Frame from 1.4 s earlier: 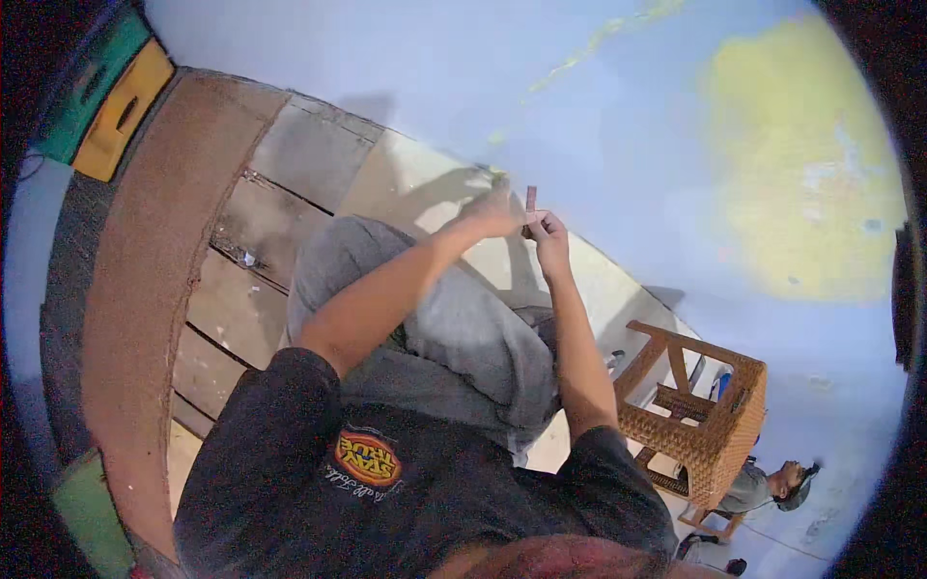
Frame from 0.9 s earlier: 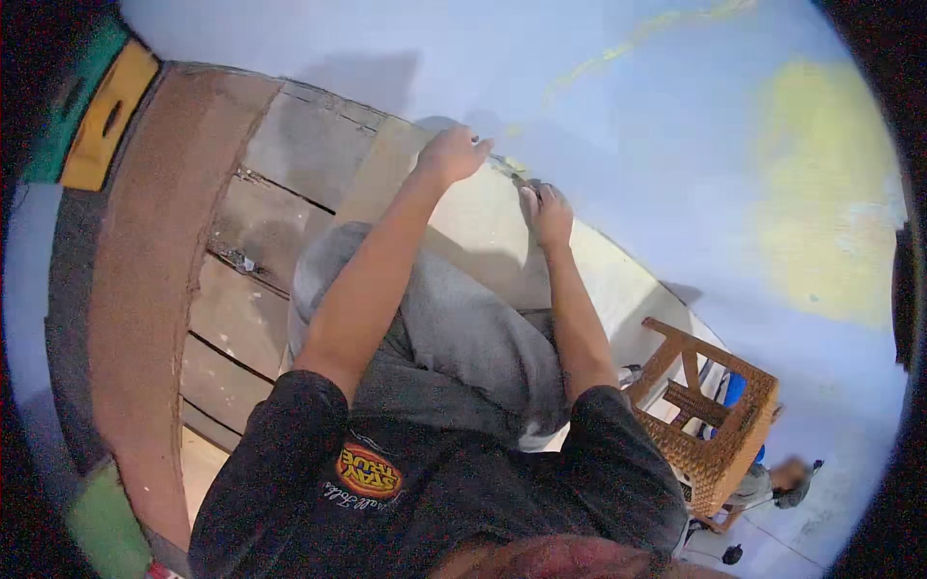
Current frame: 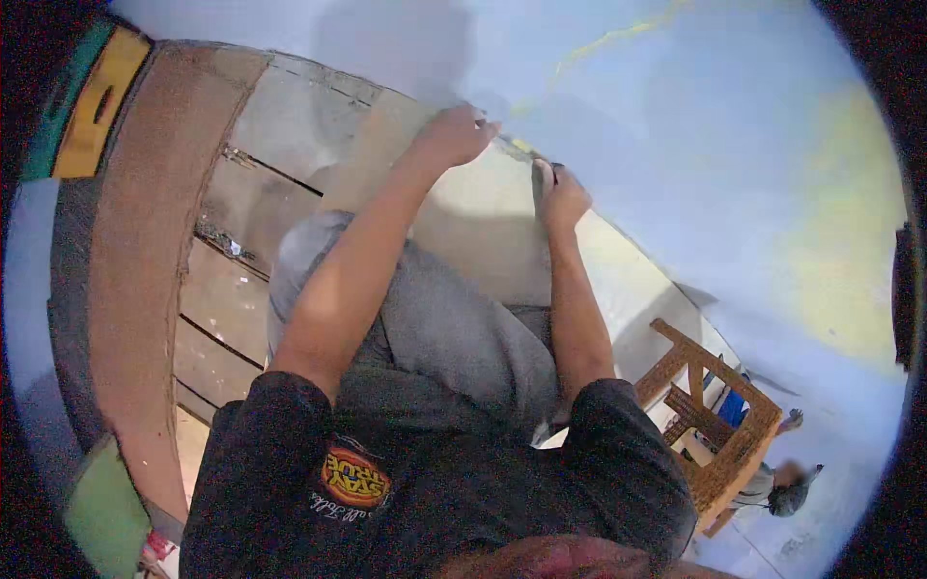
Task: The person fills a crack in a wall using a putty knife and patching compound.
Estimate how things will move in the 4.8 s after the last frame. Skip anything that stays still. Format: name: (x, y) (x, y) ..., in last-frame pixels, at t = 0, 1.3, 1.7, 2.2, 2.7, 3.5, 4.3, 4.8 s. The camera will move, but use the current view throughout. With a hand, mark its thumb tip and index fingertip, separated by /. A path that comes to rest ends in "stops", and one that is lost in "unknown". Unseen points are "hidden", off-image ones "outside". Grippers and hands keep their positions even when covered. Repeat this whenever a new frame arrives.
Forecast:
small flat brown scraping strip: (545, 165) (539, 160) (539, 164) (539, 161) (533, 161) (540, 177) (510, 184) (505, 187)
left hand: (497, 123)/(476, 126) (495, 132)/(478, 127) (500, 141)/(483, 126) (497, 132)/(478, 123) (500, 132)/(480, 130) (539, 197)/(528, 198) (512, 195)/(494, 199) (505, 195)/(482, 200)
right hand: (540, 161)/(549, 169) (540, 163)/(547, 168) (542, 163)/(548, 170) (541, 164)/(547, 167) (533, 170)/(538, 180) (535, 195)/(547, 198) (552, 188)/(570, 172) (553, 197)/(568, 177)

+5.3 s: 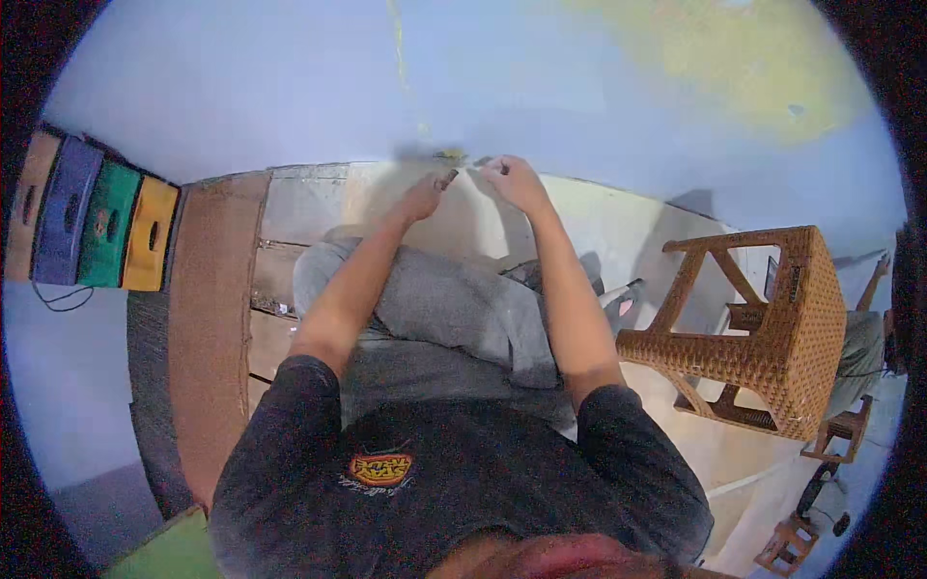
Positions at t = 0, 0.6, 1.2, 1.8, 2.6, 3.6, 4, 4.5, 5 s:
small flat brown scraping strip: (448, 179) (432, 165) (432, 164) (438, 163) (446, 165) (428, 167) (439, 163) stops
left hand: (446, 187)/(436, 185) (430, 169)/(425, 164) (434, 164)/(429, 164) (430, 166)/(427, 162) (447, 168)/(433, 168) (422, 169)/(419, 168) (435, 166)/(429, 169) (440, 169)/(441, 167) (429, 173)/(436, 167)
right hand: (478, 170)/(484, 172) (482, 180)/(496, 183) (478, 198)/(494, 197) (472, 196)/(487, 189) (485, 199)/(499, 186) (469, 200)/(483, 184) (476, 201)/(492, 187) stops

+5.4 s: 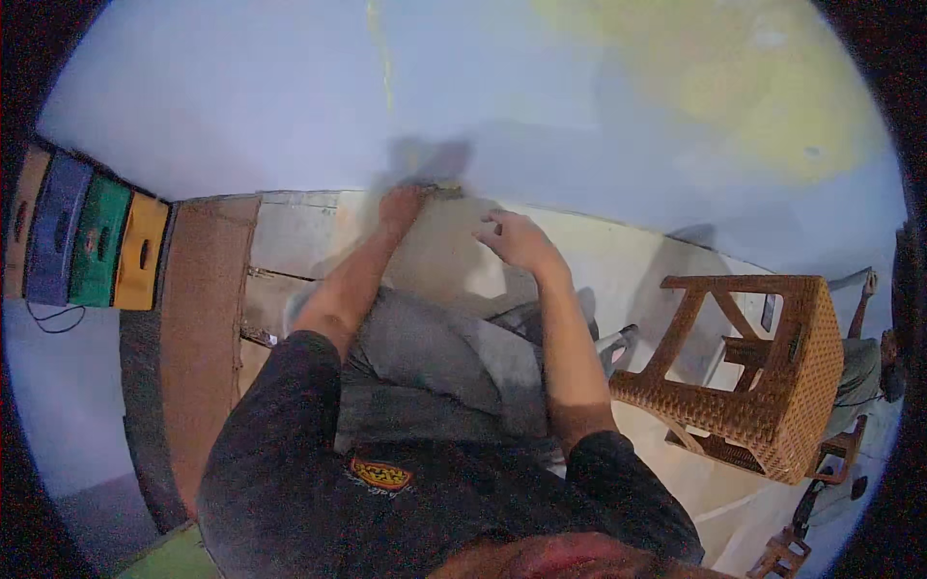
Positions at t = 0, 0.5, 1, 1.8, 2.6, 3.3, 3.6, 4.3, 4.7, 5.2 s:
small flat brown scraping strip: (429, 188) (425, 189) (429, 192) (426, 186) (394, 185) (432, 186) (435, 190) (429, 213) (462, 202) (441, 191)
left hand: (419, 191)/(412, 187) (422, 191)/(416, 193) (427, 191)/(414, 193) (418, 191)/(416, 187) (414, 192)/(406, 188) (431, 191)/(419, 192) (422, 192)/(408, 193) (457, 221)/(456, 214) (424, 185)/(420, 188) (382, 168)/(388, 176)
right hand: (471, 231)/(485, 216) (475, 234)/(491, 217) (475, 232)/(487, 214) (475, 232)/(488, 216) (466, 228)/(482, 211) (480, 230)/(498, 221) (475, 236)/(490, 221) (438, 240)/(441, 248) (445, 205)/(450, 202) (439, 192)/(455, 192)

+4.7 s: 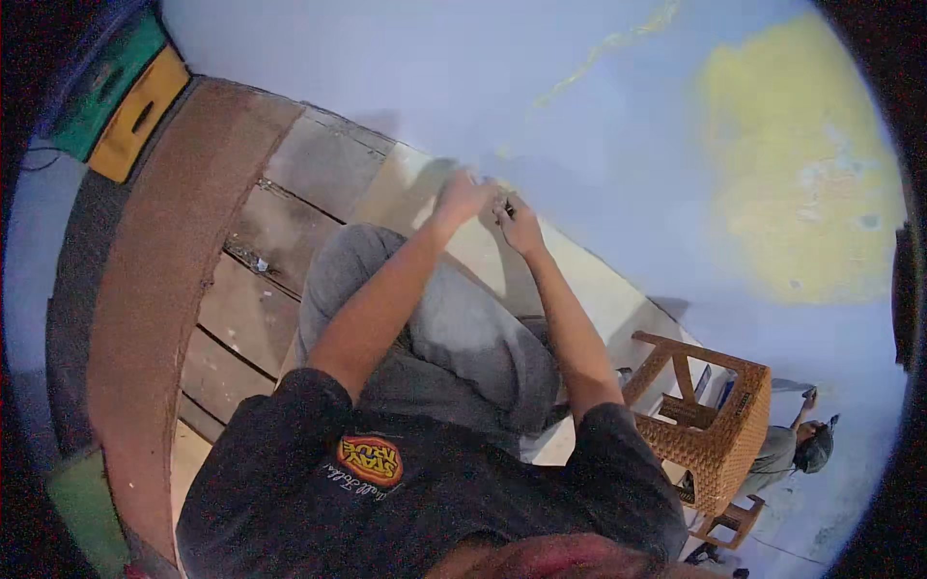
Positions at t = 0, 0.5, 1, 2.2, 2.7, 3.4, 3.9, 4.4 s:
small flat brown scraping strip: (505, 206) (481, 186) stops
left hand: (485, 177)/(474, 177) (454, 144)/(449, 152) stops
right hand: (490, 202)/(493, 200) (481, 186)/(492, 192) stops

